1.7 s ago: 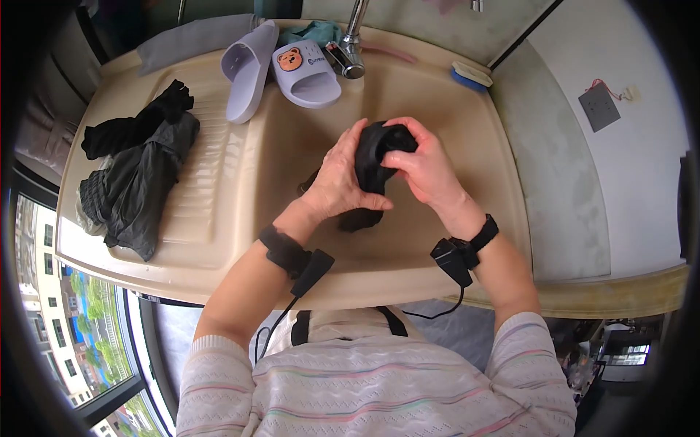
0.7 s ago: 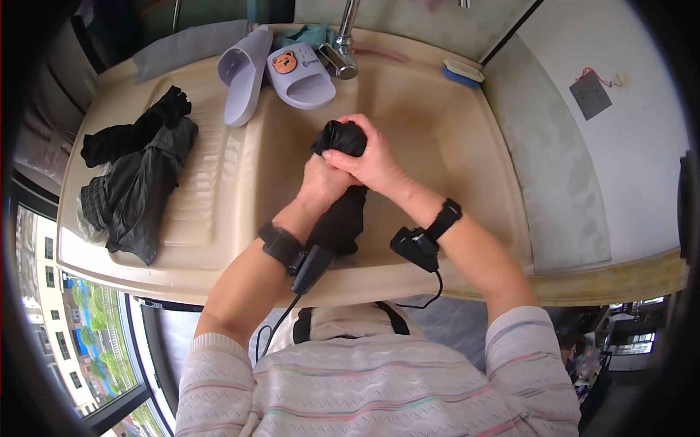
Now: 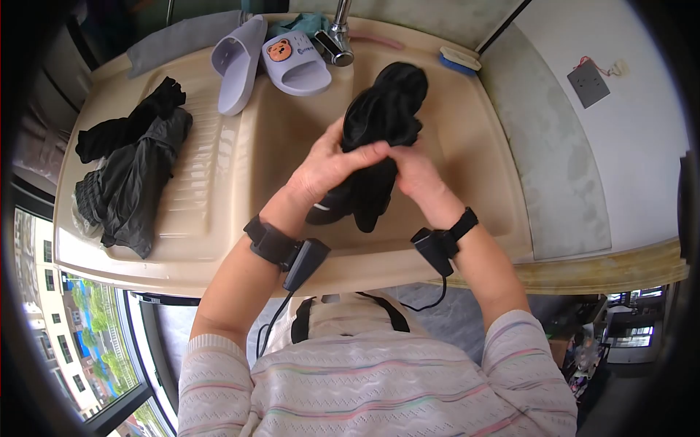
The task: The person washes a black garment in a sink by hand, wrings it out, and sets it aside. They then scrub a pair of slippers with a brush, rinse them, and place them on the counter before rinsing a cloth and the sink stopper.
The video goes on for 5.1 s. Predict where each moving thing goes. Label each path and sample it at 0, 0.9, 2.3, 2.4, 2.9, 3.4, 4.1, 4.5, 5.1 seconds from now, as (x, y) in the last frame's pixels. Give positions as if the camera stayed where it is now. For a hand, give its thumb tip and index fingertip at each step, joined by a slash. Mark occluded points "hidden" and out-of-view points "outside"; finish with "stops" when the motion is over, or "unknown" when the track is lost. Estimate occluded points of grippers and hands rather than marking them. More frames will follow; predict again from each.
black garment: (377, 137) (375, 145) (376, 200) (377, 195) (175, 101) (139, 154) stops
lavender bear slipper: (295, 63) (295, 63) (295, 63) (295, 63) (295, 63) (295, 63) (377, 172) (421, 172) (421, 172)
lavender bear slipper: (237, 63) (237, 63) (237, 63) (237, 63) (237, 63) (237, 63) (254, 58) (276, 92) (366, 153)
pink brush with yellow bristles: (376, 39) (376, 39) (376, 39) (376, 39) (376, 39) (376, 39) (376, 39) (376, 39) (398, 111)
left hand: (378, 142)/(368, 122) (297, 101)/(357, 111) (390, 214)/(389, 204) (388, 210)/(388, 201) (96, 96)/(99, 92) (96, 125)/(70, 105) (258, 89)/(232, 66) (244, 131)/(249, 89) (355, 190)/(355, 156)
right hand: (377, 143)/(379, 122) (412, 128)/(389, 117) (372, 194)/(367, 200) (372, 188)/(365, 194) (251, 119)/(249, 142) (314, 80)/(308, 93) (416, 176)/(412, 178) (391, 56)/(385, 40) (406, 127)/(405, 120)

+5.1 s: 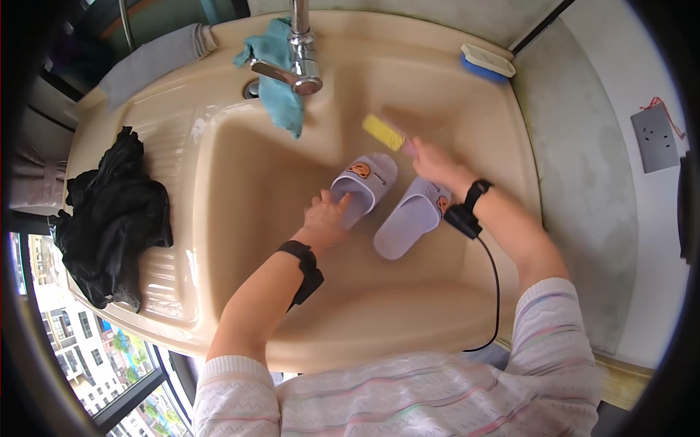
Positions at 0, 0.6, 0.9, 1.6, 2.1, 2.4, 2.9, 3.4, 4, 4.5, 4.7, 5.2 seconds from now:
lavender bear slipper: (413, 217) (413, 217) (413, 217) (413, 217) (413, 217) (413, 217) (398, 225) (356, 246) (360, 234) (352, 230) (366, 230) (407, 231)
lavender bear slipper: (360, 188) (349, 202) (338, 217) (357, 232) (335, 205) (324, 189) (309, 205) (331, 201) (328, 189) (325, 191) (348, 184) (380, 169)
pink brush with yellow bristles: (400, 140) (402, 168) (407, 187) (392, 229) (377, 269) (448, 209) (422, 180) (406, 212) (379, 211) (408, 204) (446, 198) (485, 273)
left hand: (343, 236)/(346, 193) (332, 216)/(323, 188) (322, 235)/(320, 228) (344, 248)/(345, 238) (308, 229)/(306, 210) (335, 220)/(330, 206) (372, 242)/(358, 227) (326, 249)/(312, 222) (336, 211)/(340, 206) (329, 211)/(329, 207) (344, 214)/(344, 208) (380, 223)/(385, 202)
right hand: (413, 155)/(413, 145) (420, 185)/(410, 169) (417, 197)/(408, 178) (363, 234)/(359, 214) (396, 268)/(380, 247) (446, 222)/(444, 197) (419, 208)/(427, 181) (403, 228)/(403, 207) (394, 218)/(387, 203) (419, 207)/(413, 200) (455, 208)/(449, 198) (487, 285)/(492, 263)

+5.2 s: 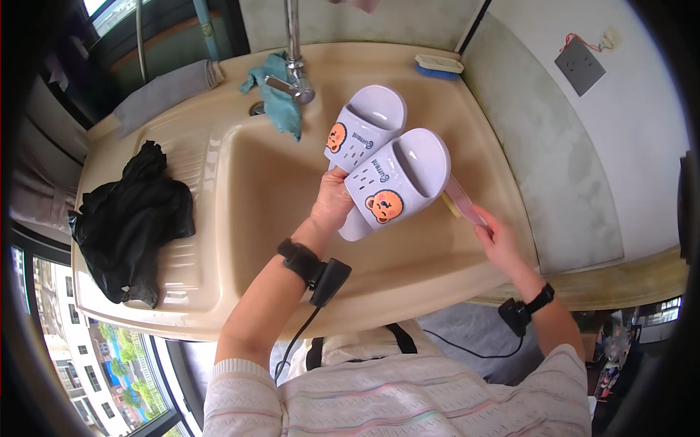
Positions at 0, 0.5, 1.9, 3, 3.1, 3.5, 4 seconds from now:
lavender bear slipper: (394, 182) (328, 181) (213, 95) stops
lavender bear slipper: (363, 131) (281, 122) (171, 101) stops
pink brush with yellow bristles: (467, 208) (462, 230) (440, 236) (215, 120) (168, 108) (188, 123) (190, 120)
teal cloth: (277, 96) (277, 96) (277, 96) (277, 96) (277, 96) (291, 139) (353, 216)
left hand: (372, 178)/(372, 164) (289, 179)/(295, 164) (200, 103)/(192, 94) (183, 151)/(189, 144) (166, 123)/(171, 121) (186, 118)/(188, 119) (196, 121)/(183, 109)
right hand: (477, 228)/(475, 209) (476, 250)/(477, 230) (455, 245)/(450, 229) (273, 135)/(267, 116) (276, 136)/(270, 113) (327, 180)/(321, 177) (374, 217)/(374, 216)

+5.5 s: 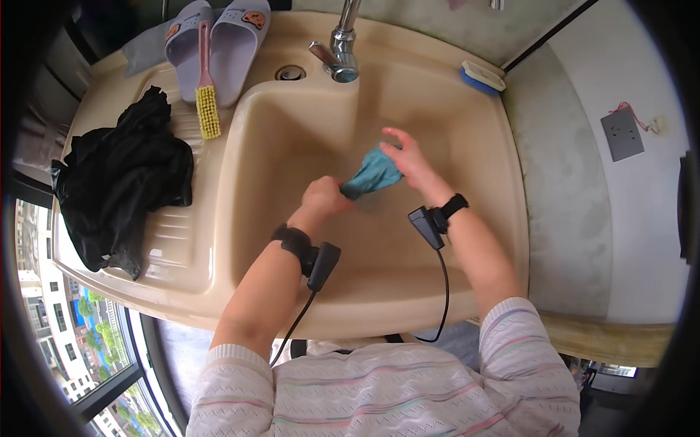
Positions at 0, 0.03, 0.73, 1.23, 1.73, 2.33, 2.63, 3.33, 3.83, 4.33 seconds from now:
teal cloth: (372, 175) (376, 172) (368, 183) (362, 191) (372, 180) (345, 201) (338, 173) (367, 184) (366, 186) (336, 189)
left hand: (349, 205)/(339, 188) (350, 202)/(340, 185) (335, 155)/(346, 159) (355, 156)/(368, 160) (344, 177)/(347, 158) (332, 157)/(345, 162) (333, 158)/(345, 159) (339, 179)/(335, 172) (338, 184)/(327, 176) (329, 166)/(333, 168)
right hand: (380, 142)/(378, 145) (384, 142)/(382, 144) (323, 165)/(335, 169) (360, 145)/(365, 154) (395, 202)/(399, 198) (334, 161)/(341, 163) (331, 166)/(338, 170) (389, 167)/(393, 173) (384, 190)/(385, 185) (337, 168)/(345, 178)

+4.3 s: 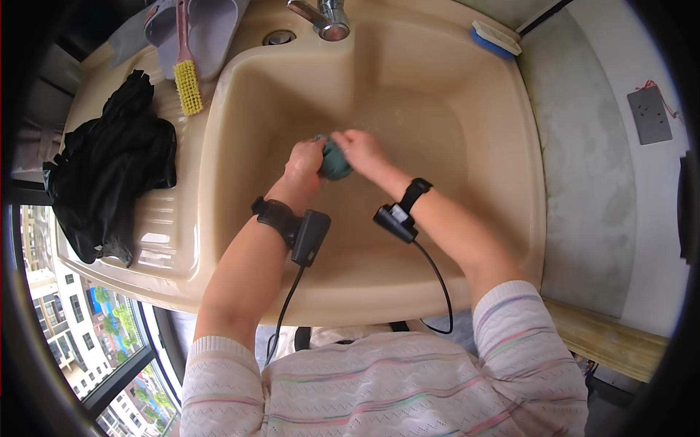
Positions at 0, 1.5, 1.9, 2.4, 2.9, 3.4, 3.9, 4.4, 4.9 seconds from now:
teal cloth: (334, 160) (353, 149) (354, 169) (319, 128) (310, 158) (297, 147) (345, 147) (319, 149) (366, 163)
left hand: (326, 134)/(331, 137) (322, 122)/(326, 130) (329, 138)/(309, 130) (296, 113)/(286, 106) (275, 113)/(272, 104) (286, 126)/(299, 130) (308, 136)/(302, 131) (318, 137)/(327, 137) (346, 147)/(343, 159)
right hand: (335, 137)/(345, 147) (373, 131)/(379, 133) (387, 158)/(390, 158) (313, 110)/(307, 112) (314, 163)/(306, 146) (280, 133)/(289, 140) (376, 167)/(376, 142) (323, 155)/(320, 132) (381, 163)/(376, 152)

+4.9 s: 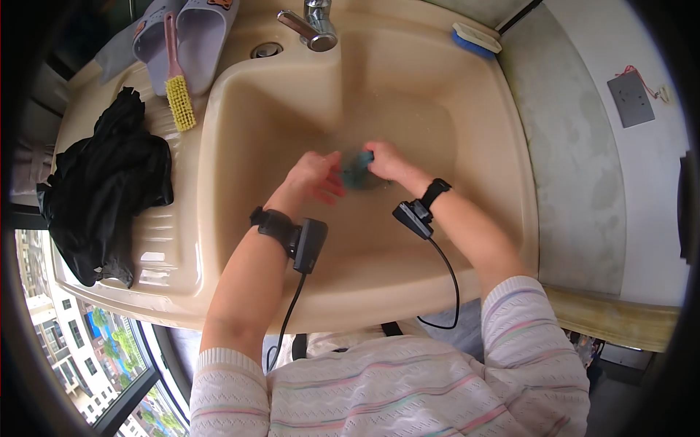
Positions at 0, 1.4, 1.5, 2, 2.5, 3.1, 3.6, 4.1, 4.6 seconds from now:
teal cloth: (357, 169) (344, 189) (342, 186) (334, 172) (326, 156) (318, 140) (324, 141) (278, 99) (182, 151)
round metal sink stopper: hidden hidden hidden hidden hidden (360, 172) (356, 160) (292, 72) (239, 55)
left hand: (338, 154)/(335, 166) (360, 189)/(363, 176) (357, 187)/(356, 175) (352, 165)/(347, 163) (356, 179)/(349, 174) (304, 157)/(301, 149) (311, 158)/(308, 151) (281, 127)/(263, 112) (187, 170)/(165, 138)
right hand: (371, 168)/(366, 157) (362, 168)/(358, 155) (358, 167)/(357, 159) (351, 154)/(341, 139) (353, 161)/(349, 156) (360, 161)/(356, 159) (360, 159)/(359, 154) (296, 91)/(299, 79) (252, 46)/(251, 36)

